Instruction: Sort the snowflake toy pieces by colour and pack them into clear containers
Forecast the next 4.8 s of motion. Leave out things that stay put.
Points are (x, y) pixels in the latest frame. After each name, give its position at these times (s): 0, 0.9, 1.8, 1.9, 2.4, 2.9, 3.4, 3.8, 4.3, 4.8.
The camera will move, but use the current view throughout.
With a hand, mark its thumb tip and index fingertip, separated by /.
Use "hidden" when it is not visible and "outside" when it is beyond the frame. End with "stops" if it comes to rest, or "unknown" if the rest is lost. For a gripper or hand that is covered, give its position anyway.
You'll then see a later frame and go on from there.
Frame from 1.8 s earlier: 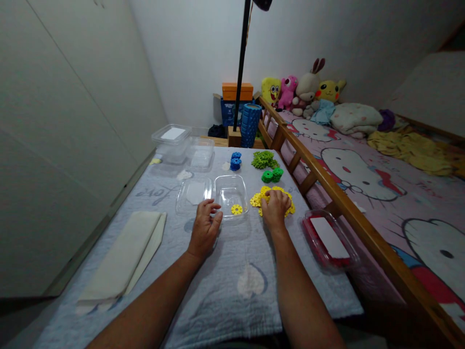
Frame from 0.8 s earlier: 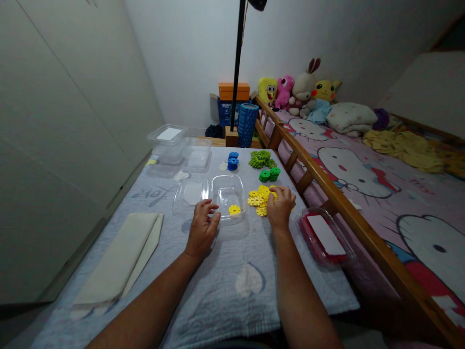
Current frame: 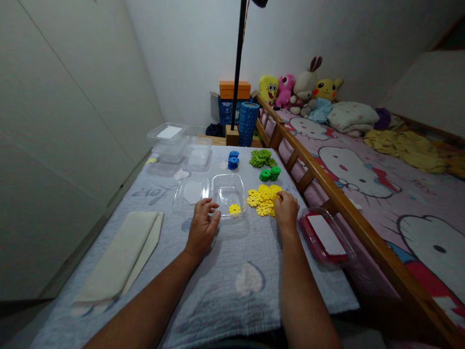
yellow snowflake piece: (278, 197) (235, 209) (235, 209) (235, 209) hidden hidden hidden hidden hidden hidden
yellow snowflake piece: hidden hidden (269, 190) (255, 190) (233, 203) (233, 203) (233, 203) (233, 203) hidden hidden
yellow snowflake piece: hidden hidden hidden hidden hidden hidden (282, 198) (275, 190) (233, 202) (233, 209)
right hand: (279, 199)/(275, 195) (271, 195)/(268, 190) (271, 189)/(270, 188) (259, 188)/(260, 187) (262, 193)/(256, 188) (286, 207)/(288, 195) (286, 207)/(284, 197) (273, 196)/(273, 192) (237, 203)/(234, 204) (272, 196)/(271, 187)

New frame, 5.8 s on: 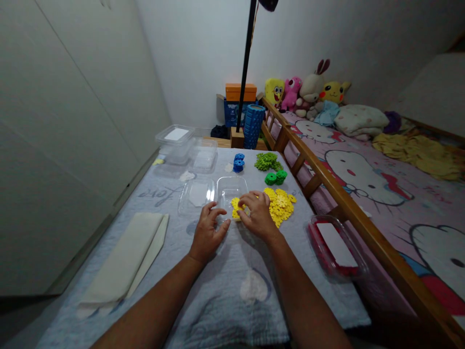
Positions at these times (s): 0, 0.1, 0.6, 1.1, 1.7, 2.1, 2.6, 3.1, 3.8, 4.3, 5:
yellow snowflake piece: hidden hidden hidden (267, 194) (231, 206) (227, 210) (227, 210) (227, 210) hidden hidden hidden
yellow snowflake piece: hidden hidden hidden hidden hidden hidden (256, 199) (246, 198) (236, 206) hidden hidden
yellow snowflake piece: hidden hidden hidden hidden hidden hidden hidden hidden hidden (273, 197) (236, 205)
right hand: (239, 210)/(237, 208) (242, 207)/(240, 205) (266, 200)/(264, 192) (269, 195)/(266, 196) (235, 202)/(231, 204) (259, 196)/(254, 193) (255, 207)/(252, 202) (253, 195)/(252, 195) (269, 201)/(271, 196) (267, 201)/(271, 195) (259, 197)/(259, 190)

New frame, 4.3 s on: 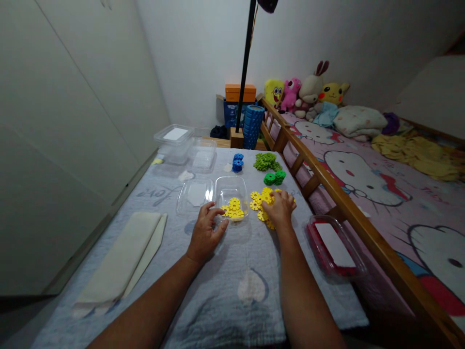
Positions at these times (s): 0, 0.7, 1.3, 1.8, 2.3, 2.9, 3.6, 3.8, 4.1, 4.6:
yellow snowflake piece: (272, 197) (235, 205) hidden hidden hidden hidden hidden hidden hidden hidden
yellow snowflake piece: hidden hidden (282, 200) (256, 194) (235, 203) hidden hidden hidden hidden hidden
yellow snowflake piece: hidden hidden hidden hidden hidden hidden (253, 190) (240, 196) (235, 204) hidden
right hand: (265, 201)/(269, 195) (258, 197)/(258, 190) (281, 204)/(284, 198) (261, 193)/(259, 193) (250, 198)/(243, 197) (258, 204)/(260, 196) (258, 193)/(253, 192) (246, 197)/(241, 196) (263, 195)/(255, 192) (255, 207)/(255, 202)

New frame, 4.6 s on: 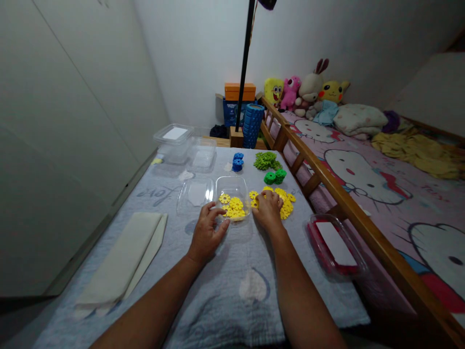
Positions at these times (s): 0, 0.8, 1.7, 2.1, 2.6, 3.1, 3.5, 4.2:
yellow snowflake piece: (256, 202) (239, 195) (236, 202) hidden hidden hidden hidden hidden
yellow snowflake piece: (254, 195) hidden (252, 193) (245, 181) (236, 201) hidden hidden hidden
yellow snowflake piece: hidden hidden hidden hidden hidden (263, 214) (263, 213) (258, 198)
right hand: (255, 207)/(255, 201) (241, 194)/(238, 194) (255, 194)/(253, 193) (250, 182)/(247, 182) (250, 189)/(247, 190) (264, 219)/(264, 211) (264, 216)/(263, 215) (262, 198)/(258, 201)

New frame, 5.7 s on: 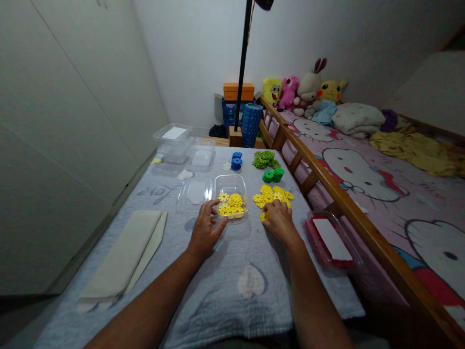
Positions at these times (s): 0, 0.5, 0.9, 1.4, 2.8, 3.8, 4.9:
yellow snowflake piece: (264, 216) (235, 198) (236, 200) hidden hidden hidden hidden
yellow snowflake piece: hidden hidden hidden hidden (272, 188) (239, 188) (234, 191)
right hand: (266, 219)/(264, 212) (240, 194)/(237, 195) (255, 192)/(250, 189) (274, 221)/(268, 217) (270, 185)/(267, 184) (243, 187)/(241, 187) (268, 187)/(265, 186)

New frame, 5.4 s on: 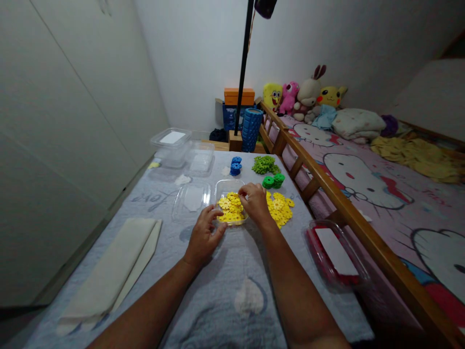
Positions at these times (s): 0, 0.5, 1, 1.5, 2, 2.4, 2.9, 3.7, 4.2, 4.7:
yellow snowflake piece: hidden hidden (272, 202) (244, 194) (233, 199) hidden hidden hidden hidden hidden
yellow snowflake piece: hidden hidden hidden hidden hidden hidden (280, 200) (233, 198) stops
right hand: (241, 195)/(237, 197) (271, 195)/(269, 194) (269, 208)/(270, 203) (248, 193)/(248, 195) (255, 189)/(252, 191) (277, 211)/(278, 203) (280, 202)/(278, 205) (248, 192)/(245, 192) (278, 208)/(277, 205) (278, 207)/(276, 204)

